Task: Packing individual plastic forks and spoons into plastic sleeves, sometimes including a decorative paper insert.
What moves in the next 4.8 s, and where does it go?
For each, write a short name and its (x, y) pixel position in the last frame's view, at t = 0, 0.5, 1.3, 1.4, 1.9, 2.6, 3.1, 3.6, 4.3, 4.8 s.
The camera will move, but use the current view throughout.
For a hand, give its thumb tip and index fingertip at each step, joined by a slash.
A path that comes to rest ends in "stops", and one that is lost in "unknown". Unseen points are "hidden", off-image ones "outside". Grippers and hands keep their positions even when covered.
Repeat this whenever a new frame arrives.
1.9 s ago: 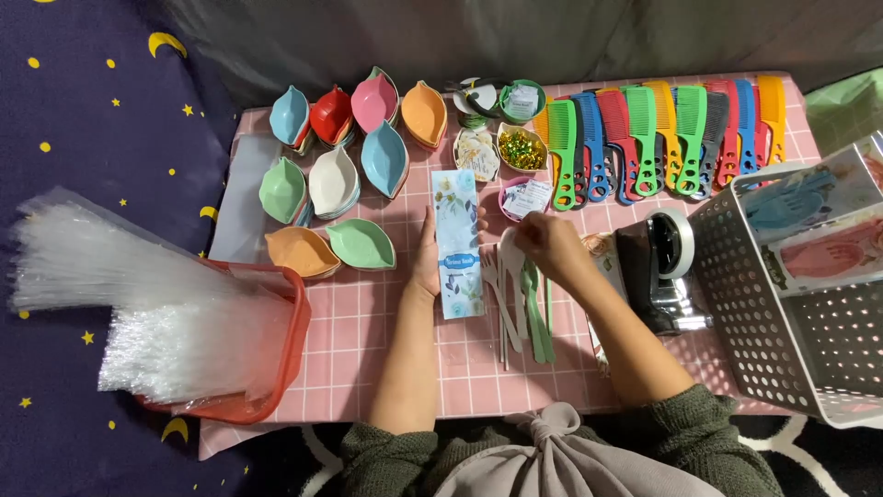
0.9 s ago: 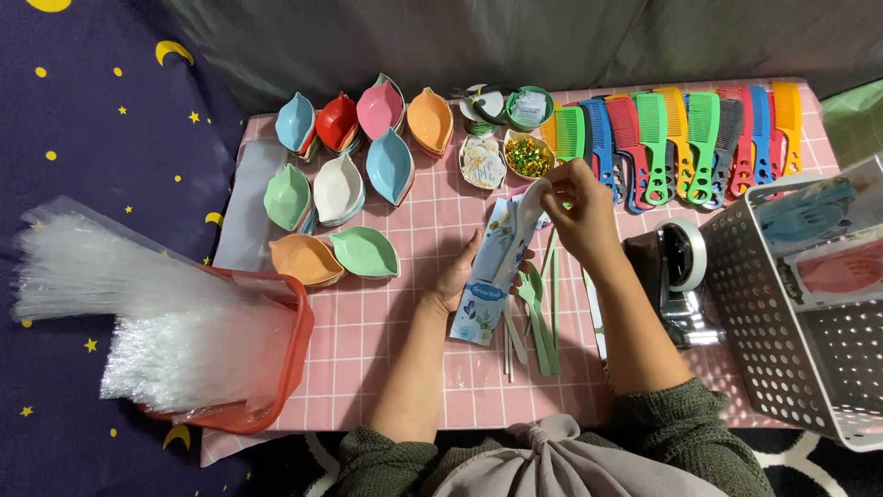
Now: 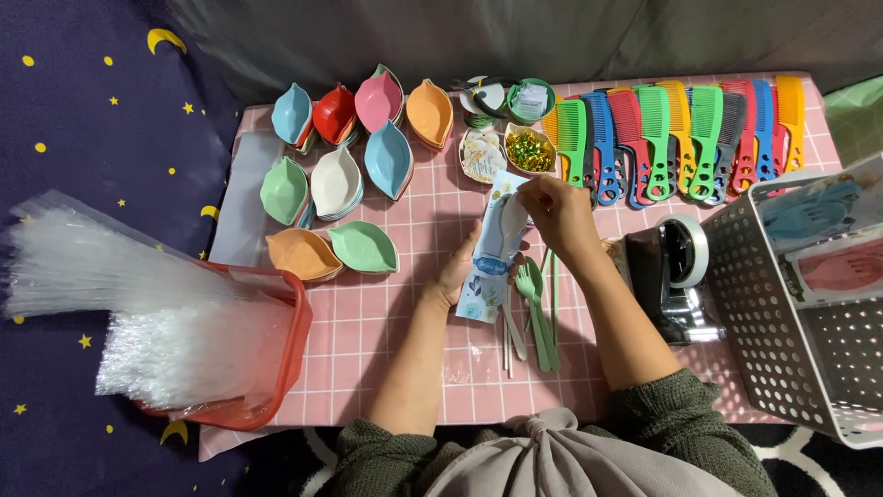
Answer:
blue floral card in clear sleeve: (494, 248) (490, 248) (437, 222) (439, 223) (458, 232) (505, 260) (499, 256) (493, 254) (490, 255) (486, 250)
white plastic spoon: (506, 246) (507, 237) (445, 231) (447, 231) (465, 243) (511, 269) (507, 264) (499, 263) (495, 265) (489, 259)
white plastic fork: (513, 323) (513, 323) (513, 323) (513, 323) (526, 230) (533, 215) (513, 238) (494, 252) (489, 259) (482, 259)
left hand: (480, 212)/(526, 246) (482, 218)/(521, 245) (410, 199)/(462, 206) (414, 201)/(466, 206) (440, 207)/(483, 218) (501, 235)/(531, 263) (497, 228)/(529, 253) (499, 226)/(521, 236) (486, 220)/(518, 251) (479, 210)/(515, 239)
right hand: (520, 199)/(514, 190) (529, 189)/(524, 182) (489, 259)/(487, 244) (489, 283)/(480, 257) (559, 187)/(556, 180) (576, 159)/(581, 154) (542, 182)/(543, 179) (516, 202)/(514, 200) (512, 216)/(504, 204) (509, 213)/(501, 206)

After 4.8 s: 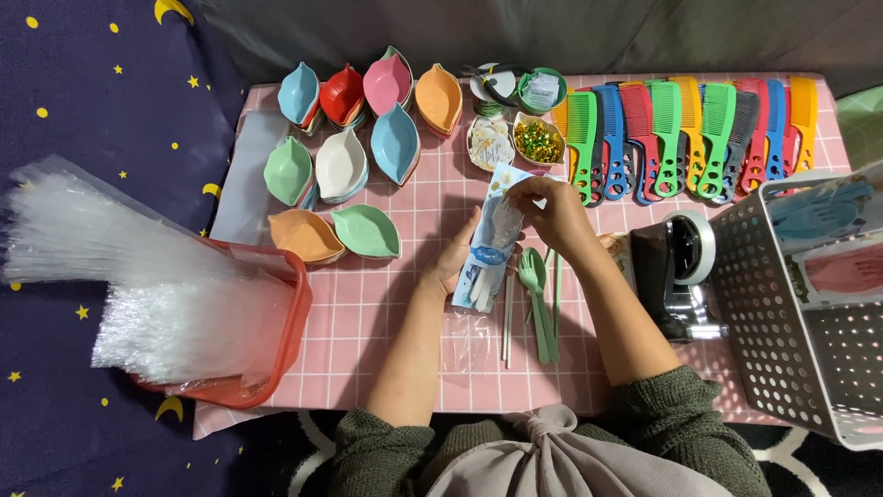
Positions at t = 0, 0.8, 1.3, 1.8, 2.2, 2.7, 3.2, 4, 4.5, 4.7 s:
blue floral card in clear sleeve: (491, 240) (456, 221) (452, 218) (455, 218) (456, 218) (456, 218) (455, 218) (454, 219) (460, 220) (482, 228)
white plastic spoon: (494, 250) (464, 229) (460, 226) (462, 226) (462, 226) (462, 227) (462, 226) (461, 227) (466, 228) (485, 238)
white plastic fork: (490, 246) (457, 230) (454, 224) (456, 225) (457, 224) (458, 225) (458, 225) (457, 225) (462, 228) (481, 237)
pair of white chopsticks: (506, 309) (506, 309) (510, 260) (517, 207) (518, 206) (522, 203) (522, 199) (519, 202) (542, 189) (600, 164)
left hand: (486, 199)/(521, 231) (435, 192)/(480, 206) (427, 191)/(475, 203) (428, 186)/(478, 199) (429, 188)/(481, 201) (430, 191)/(480, 203) (430, 190)/(479, 203) (429, 190)/(478, 201) (435, 187)/(486, 201) (464, 198)/(509, 219)
right hand: (516, 204)/(508, 197) (513, 237)/(516, 232) (503, 217)/(504, 197) (524, 184)/(523, 158) (536, 183)/(530, 148) (521, 187)/(523, 152) (514, 190)/(515, 166) (526, 185)/(524, 154) (556, 171)/(567, 135) (635, 144)/(676, 112)

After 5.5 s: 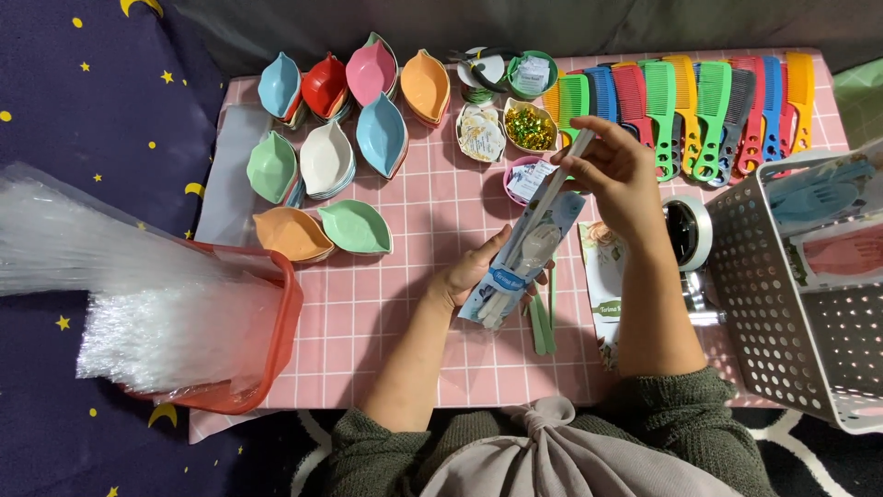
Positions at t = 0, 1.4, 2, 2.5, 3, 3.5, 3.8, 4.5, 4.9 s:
blue floral card in clear sleeve: (519, 258) (497, 244) (490, 250) (495, 251) (507, 241) (505, 241) (506, 235) (494, 207) (485, 219)
white plastic spoon: (520, 272) (500, 256) (493, 262) (496, 262) (504, 256) (502, 255) (503, 249) hidden hidden
white plastic fork: (515, 271) (494, 255) (487, 261) (492, 262) (500, 255) (498, 253) (499, 247) hidden hidden
pair of white chopsticks: (544, 204) (493, 234) (481, 247) (482, 253) (491, 246) (490, 245) (490, 241) hidden hidden
left hand: (515, 220)/(549, 262) (492, 202)/(532, 237) (475, 194)/(523, 226) (474, 204)/(505, 203) (509, 256)/(514, 236) (511, 255)/(513, 244) (508, 247)/(511, 234) (477, 221)/(457, 173) (475, 201)/(468, 189)
right hand: (564, 162)/(575, 120) (502, 185)/(504, 155) (512, 181)/(503, 175) (521, 188)/(517, 183) (556, 150)/(560, 156) (538, 187)/(540, 191) (531, 184)/(540, 155) (508, 194)/(506, 189) (488, 253)/(497, 204)

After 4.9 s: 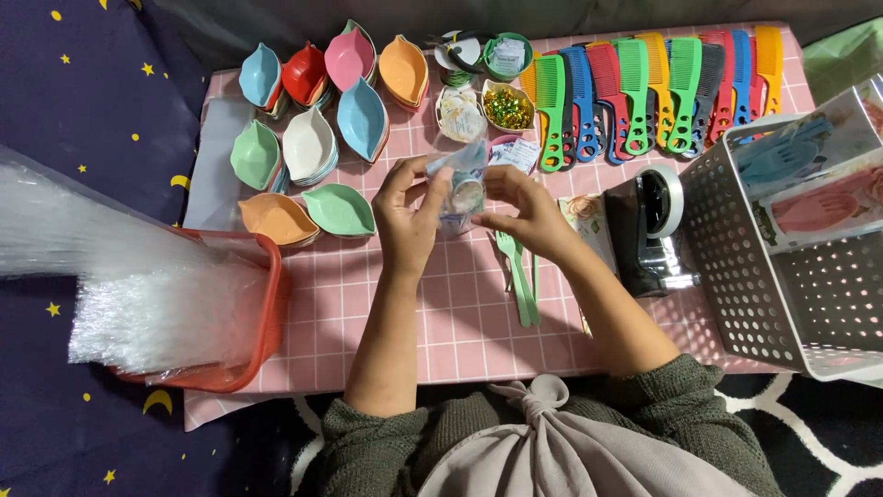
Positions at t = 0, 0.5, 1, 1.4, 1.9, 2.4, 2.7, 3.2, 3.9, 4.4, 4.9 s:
blue floral card in clear sleeve: (461, 189) (470, 201) (481, 218) (486, 223) (488, 226) (482, 225) (479, 224) (489, 229) (492, 246) stops
left hand: (450, 170)/(442, 159) (440, 177)/(445, 175) (444, 193)/(436, 191) (458, 214)/(467, 195) (464, 221)/(472, 210) (453, 219)/(465, 206) (450, 219)/(460, 210) (451, 228)/(460, 221) (456, 255)/(460, 250) stops
right hand: (466, 224)/(473, 176) (476, 233)/(478, 206) (519, 182)/(525, 183) (512, 199)/(508, 185) (516, 208)/(521, 201) (516, 202)/(515, 205) (514, 210)/(513, 214) (709, 268)/(708, 259) (692, 272)/(684, 276) (690, 273)/(688, 275) (692, 293)/(683, 295)

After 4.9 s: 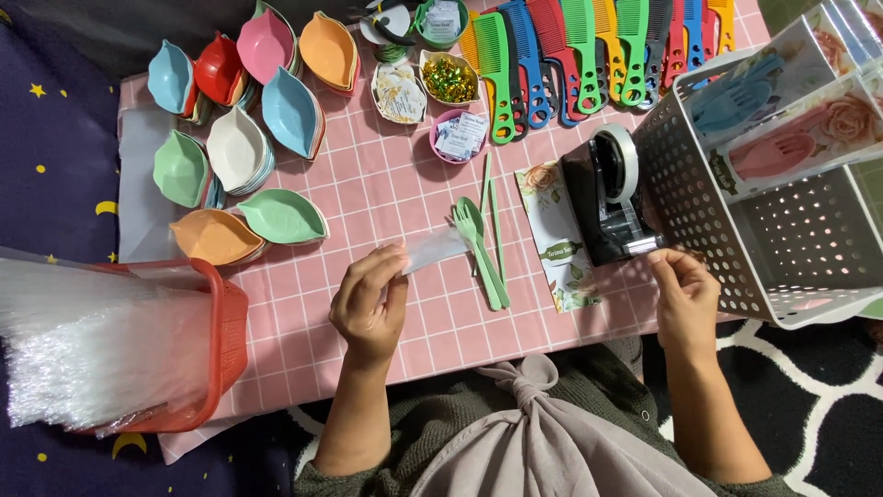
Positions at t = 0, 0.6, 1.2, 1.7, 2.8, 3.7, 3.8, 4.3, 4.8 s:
blue floral card in clear sleeve: (433, 250) (441, 258) (447, 263) (450, 274) (444, 272) (418, 260) (417, 245) (416, 237) (452, 242)
white plastic spoon: hidden hidden hidden hidden hidden hidden (431, 257) (434, 247) (460, 240)
white plastic fork: hidden hidden hidden hidden hidden hidden (428, 258) (428, 250) (457, 244)
pair of white chopsticks: hidden hidden hidden hidden hidden hidden (413, 255) (420, 258) (457, 254)
left hand: (398, 265)/(400, 259) (413, 276)/(422, 275) (425, 286)/(432, 285) (439, 317)/(450, 310) (442, 317)/(449, 313) (365, 249)/(358, 237) (353, 229)/(349, 219) (363, 210)/(356, 205) (362, 228)/(374, 228)
right hand: (654, 258)/(645, 260) (642, 255)/(637, 259) (611, 273)/(611, 281) (500, 275)/(496, 273) (474, 266)/(464, 268) (455, 320)/(444, 236) (458, 310)/(441, 252) (466, 292)/(458, 272) (521, 221)/(513, 225)

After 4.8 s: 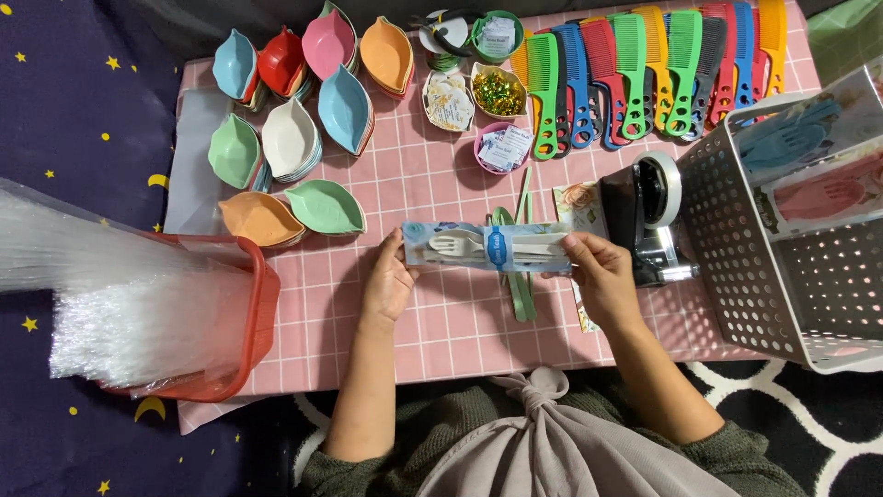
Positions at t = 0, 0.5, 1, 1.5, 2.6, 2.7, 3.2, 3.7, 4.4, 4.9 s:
blue floral card in clear sleeve: (488, 247) (497, 238) (496, 240) (494, 245) (513, 256) (527, 258) (882, 209) (850, 199) stops
white plastic spoon: (497, 246) (504, 237) (504, 238) (503, 242) hidden hidden hidden (855, 206) (798, 211) (808, 212)
white plastic fork: (493, 250) (500, 242) (499, 242) (497, 246) hidden hidden hidden (849, 212) (797, 207) (805, 209)
white floral card with green label: (581, 224) (581, 224) (581, 224) (581, 224) (581, 224) (581, 224) (581, 224) (581, 224) (581, 224) (604, 255)
left hand: (401, 225)/(412, 226) (421, 243)/(426, 237) (414, 237)/(423, 237) (414, 240)/(424, 242) (481, 265)/(490, 260) (488, 267)/(497, 261) (401, 228)/(410, 221) (389, 227)/(401, 224) stops
right hand: (560, 234)/(551, 237) (584, 213)/(574, 215) (575, 209)/(554, 225) (573, 215)/(557, 224) (516, 253)/(514, 243) (543, 255)/(542, 256) outside outside outside (582, 279)/(594, 261)

